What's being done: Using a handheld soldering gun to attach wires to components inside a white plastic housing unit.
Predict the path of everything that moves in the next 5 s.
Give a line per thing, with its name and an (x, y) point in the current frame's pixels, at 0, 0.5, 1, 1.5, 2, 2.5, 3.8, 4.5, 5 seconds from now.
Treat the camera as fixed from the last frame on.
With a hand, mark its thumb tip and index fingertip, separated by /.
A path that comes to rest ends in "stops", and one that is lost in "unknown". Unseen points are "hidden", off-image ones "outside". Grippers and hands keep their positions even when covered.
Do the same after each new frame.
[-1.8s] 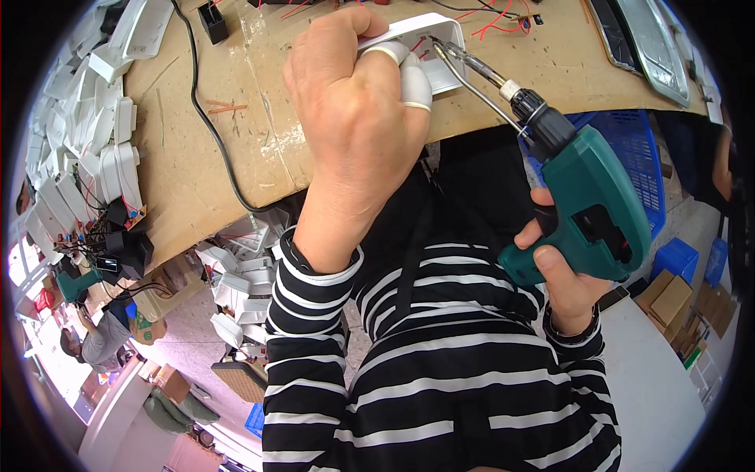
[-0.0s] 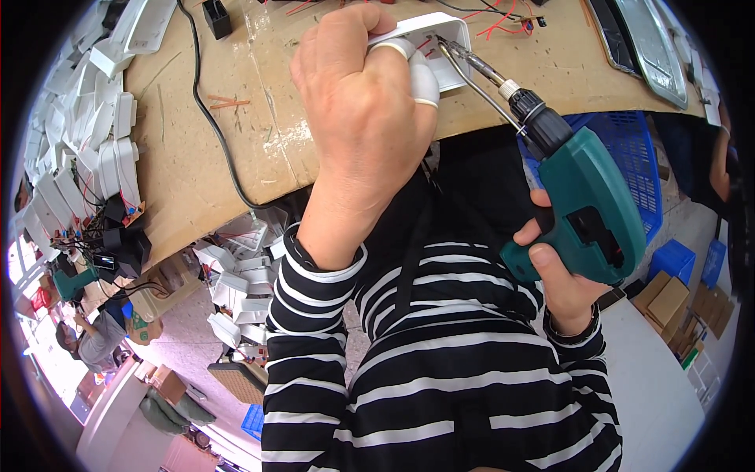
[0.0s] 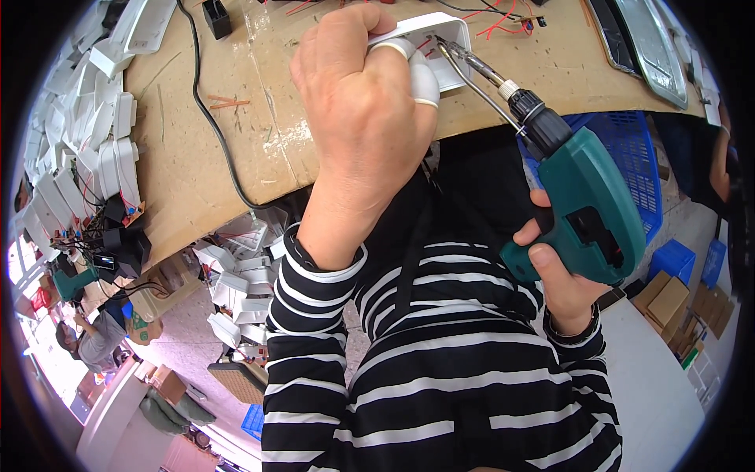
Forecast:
green soldering gun: (584, 197) (580, 194) (584, 201) (583, 197) (582, 193) (585, 201) (582, 208) (640, 229) (635, 207)
white plastic housing: (425, 53) (425, 52) (426, 52) (429, 53) (430, 53) (430, 54) (412, 56) (382, 118) (100, 148)
left hand: (414, 62)/(410, 46) (414, 61)/(409, 45) (414, 60)/(411, 43) (416, 61)/(415, 42) (416, 62)/(412, 45) (414, 62)/(412, 48) (403, 64)/(396, 50) (370, 122)/(341, 112) (104, 149)/(100, 146)

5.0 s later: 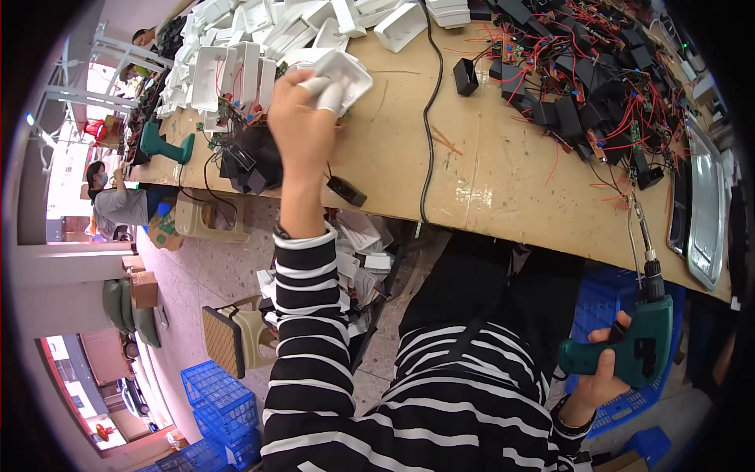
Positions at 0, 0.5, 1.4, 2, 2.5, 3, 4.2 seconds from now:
green soldering gun: (642, 337) (646, 324) (653, 320) (659, 332) (664, 321) (659, 323) (631, 290)
white plastic housing: (337, 83) (375, 84) stops
white plastic housing: hidden hidden (514, 127) (563, 189) stops
black box with wired green circuit board: (465, 77) (465, 77) (465, 77) (465, 77) (426, 73) (429, 135) hidden
black box with wired orange circuit board: hidden hidden hidden hidden (511, 82) (456, 141) (461, 144)
left hand: (336, 86)/(331, 80) (353, 75)/(347, 68) (528, 164)/(533, 139) (536, 129)/(539, 96) (448, 41)/(445, 25) (446, 93)/(459, 69) (555, 323)/(566, 305)
right hand: (609, 350)/(639, 319) (617, 338)/(644, 308) (623, 331)/(653, 299) (628, 340)/(659, 310) (635, 330)/(662, 301) (632, 331)/(659, 299) (625, 345)/(581, 267)

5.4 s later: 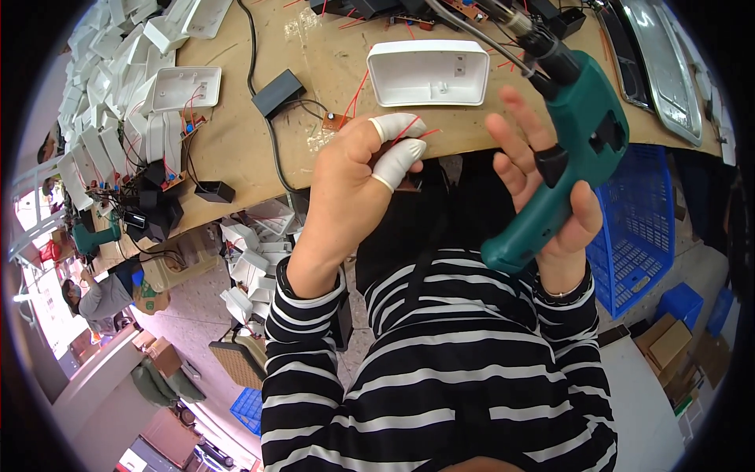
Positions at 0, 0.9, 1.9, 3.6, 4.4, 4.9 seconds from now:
green soldering gun: (582, 124) (584, 161) (636, 253) (605, 265) (594, 258) (593, 232)
white plastic housing: (428, 74) (428, 74) (437, 74) (458, 88) (469, 81) (470, 80)
black box with wired green circuit board: (407, 186) hidden (417, 175) hidden hidden hidden
left hand: (416, 147)/(421, 130) (477, 195)/(477, 184) (431, 88)/(433, 73) (471, 119)/(468, 106) (473, 104)/(469, 89) (470, 103)/(466, 89)
right hand: (593, 180)/(542, 90) (507, 194)/(524, 136) (567, 287)/(604, 226) (543, 300)/(572, 247) (540, 290)/(563, 240) (541, 275)/(569, 219)

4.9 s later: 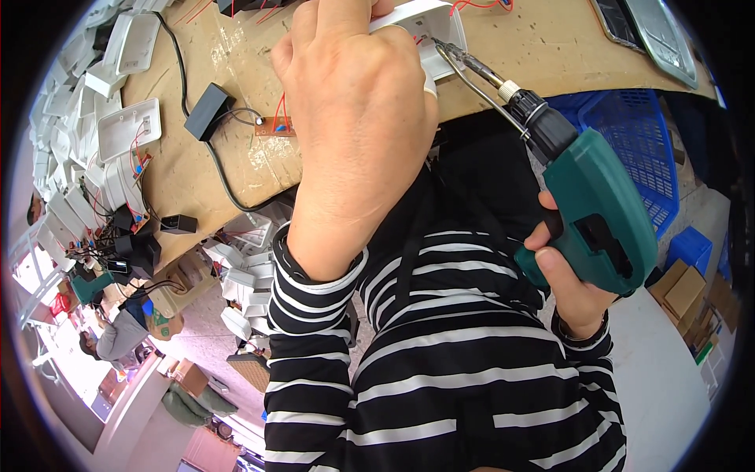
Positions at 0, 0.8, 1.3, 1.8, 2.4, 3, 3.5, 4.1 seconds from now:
green soldering gun: (595, 203) (594, 186) (594, 183) (593, 186) (590, 186) (593, 189) (600, 198) (647, 224)
right hand: (538, 258)/(564, 190) (541, 245)/(572, 170) (544, 245)/(567, 187) (540, 245)/(565, 185) (536, 249)/(561, 186) (537, 251)/(568, 179) (545, 261)/(579, 184) (585, 278)/(609, 200)

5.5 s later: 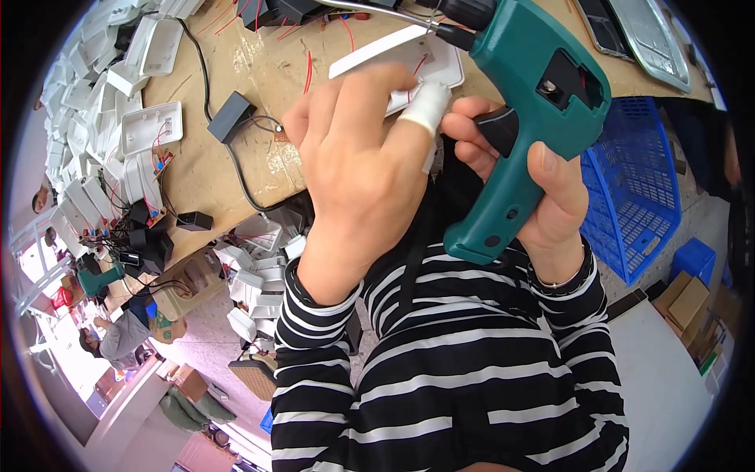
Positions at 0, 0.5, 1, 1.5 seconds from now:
green soldering gun: (540, 83) (614, 122) (624, 226) (605, 211)
white plastic housing: (398, 65) (398, 65) (409, 59) (413, 59)
left hand: (413, 130)/(414, 109) (397, 94)/(393, 79) (399, 65)/(398, 52) (407, 69)/(401, 60)
right hand: (546, 140)/(484, 77) (605, 195)/(552, 95) (582, 282)/(577, 206) (557, 268)/(567, 190)

